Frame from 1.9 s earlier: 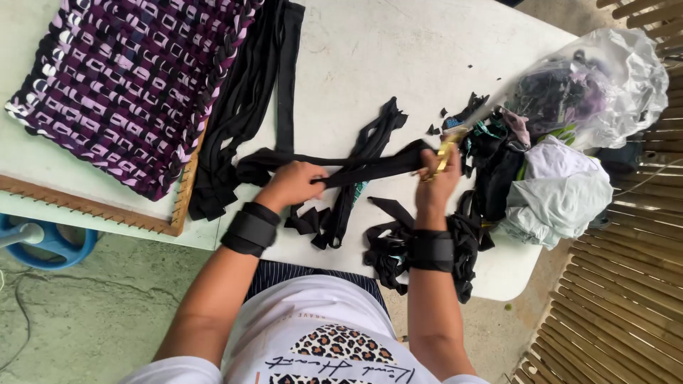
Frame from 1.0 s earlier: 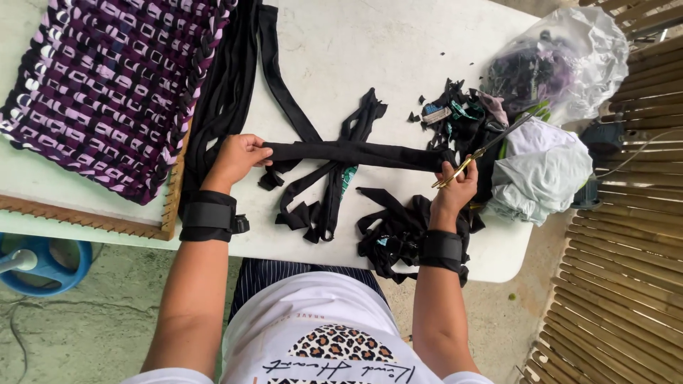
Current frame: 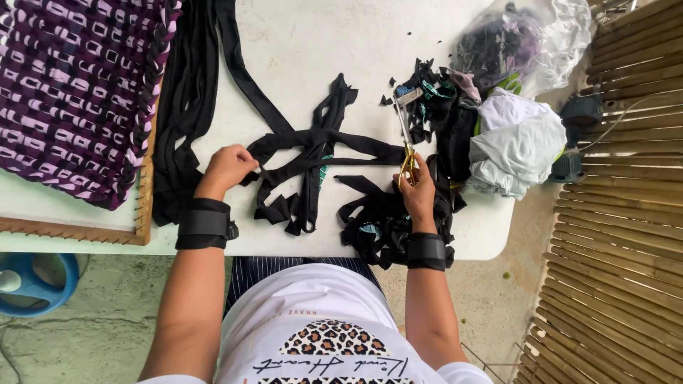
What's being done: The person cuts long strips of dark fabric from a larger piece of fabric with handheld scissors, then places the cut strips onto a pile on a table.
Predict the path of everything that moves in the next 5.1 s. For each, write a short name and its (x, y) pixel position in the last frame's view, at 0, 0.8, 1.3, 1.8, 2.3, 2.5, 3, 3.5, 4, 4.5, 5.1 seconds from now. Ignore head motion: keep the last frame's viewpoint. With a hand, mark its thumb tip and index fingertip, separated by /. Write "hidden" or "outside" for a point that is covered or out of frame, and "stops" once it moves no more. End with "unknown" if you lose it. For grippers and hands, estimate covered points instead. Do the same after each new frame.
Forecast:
gold-handled scissors: (408, 147) (436, 173) stops
long black fabric strip: (347, 142) (349, 140) (313, 154) (318, 148) (306, 143) (305, 145) (330, 138) (347, 149) (355, 148) stops
left hand: (258, 173)/(254, 171) (272, 138)/(272, 136) (297, 155)/(296, 155) (272, 161)/(275, 156) (251, 141)/(245, 131) (251, 147)/(245, 135) (283, 143)/(280, 137) (340, 141)/(338, 144) (349, 150)/(352, 154) (349, 161)/(352, 153) (350, 166)/(349, 159)
right hand: (400, 174)/(417, 153) (408, 173)/(416, 155) (331, 147)/(326, 145) (360, 140)/(362, 141) (287, 186)/(287, 174) (284, 177)/(299, 166) (317, 166)/(321, 161) (345, 164)/(353, 146) (352, 156)/(374, 136) (352, 157)/(352, 143) (354, 159)/(360, 156)

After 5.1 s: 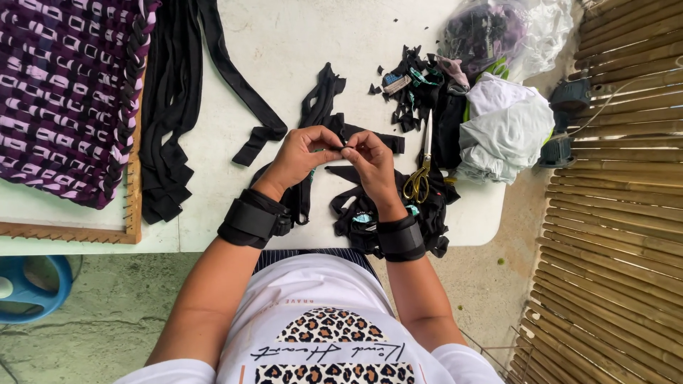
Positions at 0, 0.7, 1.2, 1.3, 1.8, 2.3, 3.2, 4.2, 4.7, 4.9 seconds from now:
gold-handled scissors: (426, 161) (426, 161) (426, 161) (426, 161) (426, 161) (426, 161) (422, 168) (355, 142) stops
left hand: (340, 156)/(339, 148) (337, 151)/(341, 144) (333, 148)/(331, 146) (331, 144)/(330, 145) (323, 152)/(325, 143) (331, 142)/(329, 140) (339, 117)/(338, 115) (329, 119)/(331, 113) (332, 118)/(334, 113) (338, 116)/(341, 114)
right hand: (345, 149)/(350, 146) (344, 151)/(347, 147) (342, 148)/(344, 142) (337, 147)/(338, 141) (328, 151)/(331, 147) (379, 145)/(377, 142) (414, 190)/(425, 173) (347, 195)/(359, 148) (344, 185)/(356, 147) (345, 184)/(359, 149)

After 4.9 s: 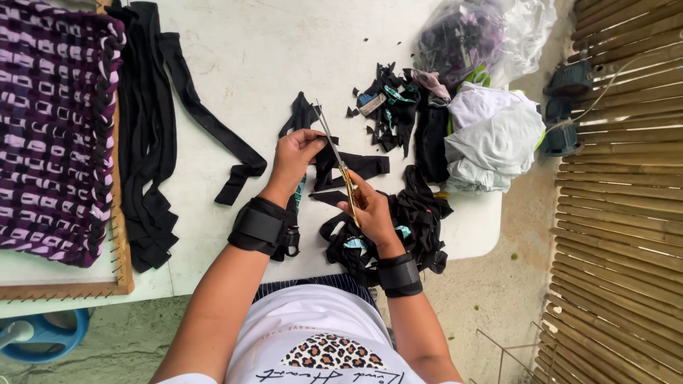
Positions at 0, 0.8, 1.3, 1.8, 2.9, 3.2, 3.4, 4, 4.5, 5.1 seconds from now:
gold-handled scissors: (343, 169) (337, 119) (340, 120) (319, 125) (331, 174) (335, 171) (336, 167) (341, 164) (333, 162) (342, 154)
long black fabric strip: (333, 162) (324, 156) (317, 158) (309, 176) (323, 166) (323, 165) (325, 164) stops
left hand: (323, 140)/(326, 138) (322, 156)/(313, 148) (309, 159)/(313, 154) (303, 174)/(311, 160) (310, 148)/(311, 146) (312, 144)/(313, 142) (316, 140)/(318, 139) (327, 139)/(328, 138) (321, 136)/(322, 137) (317, 138)/(318, 138)
right hand: (338, 207)/(348, 170) (325, 159)/(340, 122) (327, 159)/(345, 124) (315, 170)/(328, 131) (332, 212)/(338, 176) (334, 211)/(340, 175) (334, 208)/(342, 172) (337, 202)/(346, 172) (331, 200)/(338, 171) (333, 189)/(342, 164)

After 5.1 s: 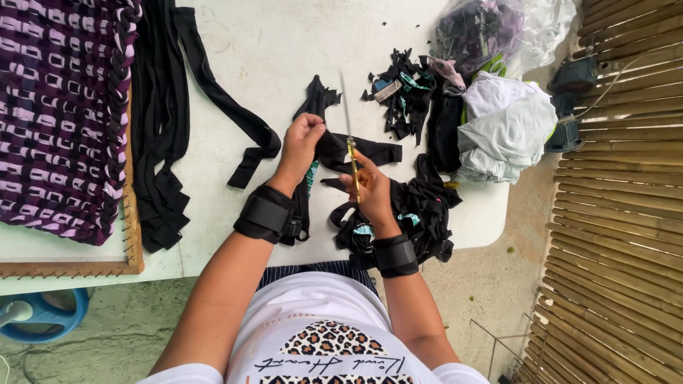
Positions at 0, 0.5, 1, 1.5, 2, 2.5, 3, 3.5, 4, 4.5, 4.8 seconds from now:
gold-handled scissors: (350, 142) (425, 156) (413, 159) stops
long black fabric strip: (336, 150) (311, 160) (336, 149) (326, 164) (283, 180) (266, 199) (266, 199) (266, 199) hidden hidden hidden
long black fabric strip: (226, 103) (226, 103) (226, 103) (226, 103) (226, 103) (222, 111) (217, 108) (226, 109) (278, 106) (286, 108) (290, 110)
left hand: (324, 125)/(325, 125) (259, 127)/(258, 128) (335, 155)/(334, 152) (276, 218)/(273, 223) (247, 207)/(235, 204) (248, 172)/(241, 171) (240, 162)/(235, 161) (213, 148)/(211, 135) (226, 141)/(227, 124) (274, 156)/(275, 139) (292, 159)/(295, 151)
right hand: (338, 177)/(348, 153) (411, 177)/(428, 159) (324, 175)/(328, 165) (400, 105)/(396, 103) (299, 140)/(298, 120) (273, 147)/(273, 144) (272, 173)/(264, 164) (267, 164)/(271, 163) (284, 165)/(292, 167) (304, 147)/(296, 161) (303, 153)/(295, 165)

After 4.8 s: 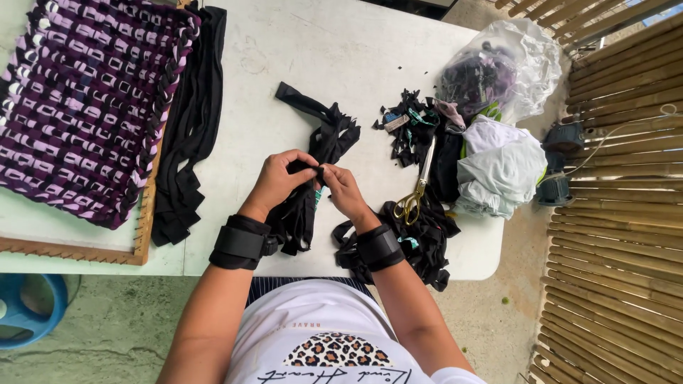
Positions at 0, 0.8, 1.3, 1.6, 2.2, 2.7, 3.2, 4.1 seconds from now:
long black fabric strip: (327, 124) (326, 125) (330, 127) (329, 131) (333, 131) (336, 131) (334, 131) (337, 136)
left hand: (315, 172)/(318, 165) (312, 167)/(312, 167) (329, 179)/(327, 162) (336, 182)/(332, 173) (344, 181)/(340, 178) (342, 180)/(338, 178) (339, 179)/(337, 178) (343, 178)/(343, 176)
right hand: (323, 170)/(314, 180) (318, 169)/(319, 168) (338, 165)/(334, 168) (343, 174)/(338, 180) (350, 177)/(347, 179) (346, 181)/(344, 175) (346, 179)/(347, 179) (351, 177)/(350, 179)

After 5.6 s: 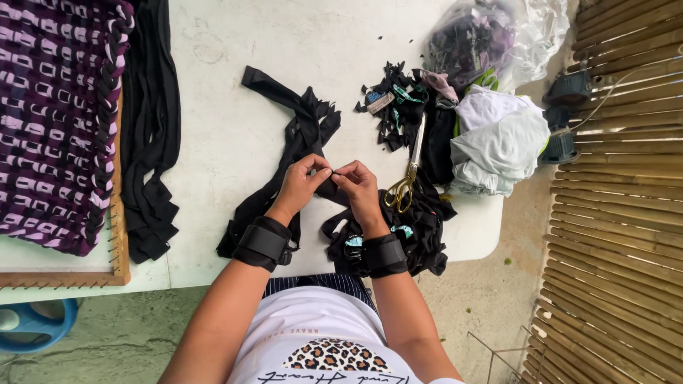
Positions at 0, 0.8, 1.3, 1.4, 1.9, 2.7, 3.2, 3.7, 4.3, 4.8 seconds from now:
gold-handled scissors: (413, 169) (413, 169) (413, 165) (410, 164) (376, 183) (351, 173) (355, 175) (371, 151) (362, 130) (352, 135)
long black fabric strip: (307, 119) (305, 115) (310, 121) (309, 120) (309, 114) (306, 110) (311, 101) stops
left hand: (329, 170)/(328, 170) (335, 165)/(333, 164) (337, 159)/(336, 158) (334, 155)/(334, 154) (336, 142)/(336, 140) (333, 145)/(333, 143) (339, 151)/(341, 148) (342, 161)/(341, 158) (334, 168)/(334, 158) (327, 162)/(328, 157)
right hand: (335, 175)/(338, 173) (379, 181)/(383, 180) (396, 190)/(408, 183) (398, 191)/(409, 176) (368, 217)/(378, 184) (345, 214)/(354, 174) (345, 206)/(354, 174) (355, 178)/(367, 153) (337, 161)/(356, 133) (333, 164)/(352, 133)

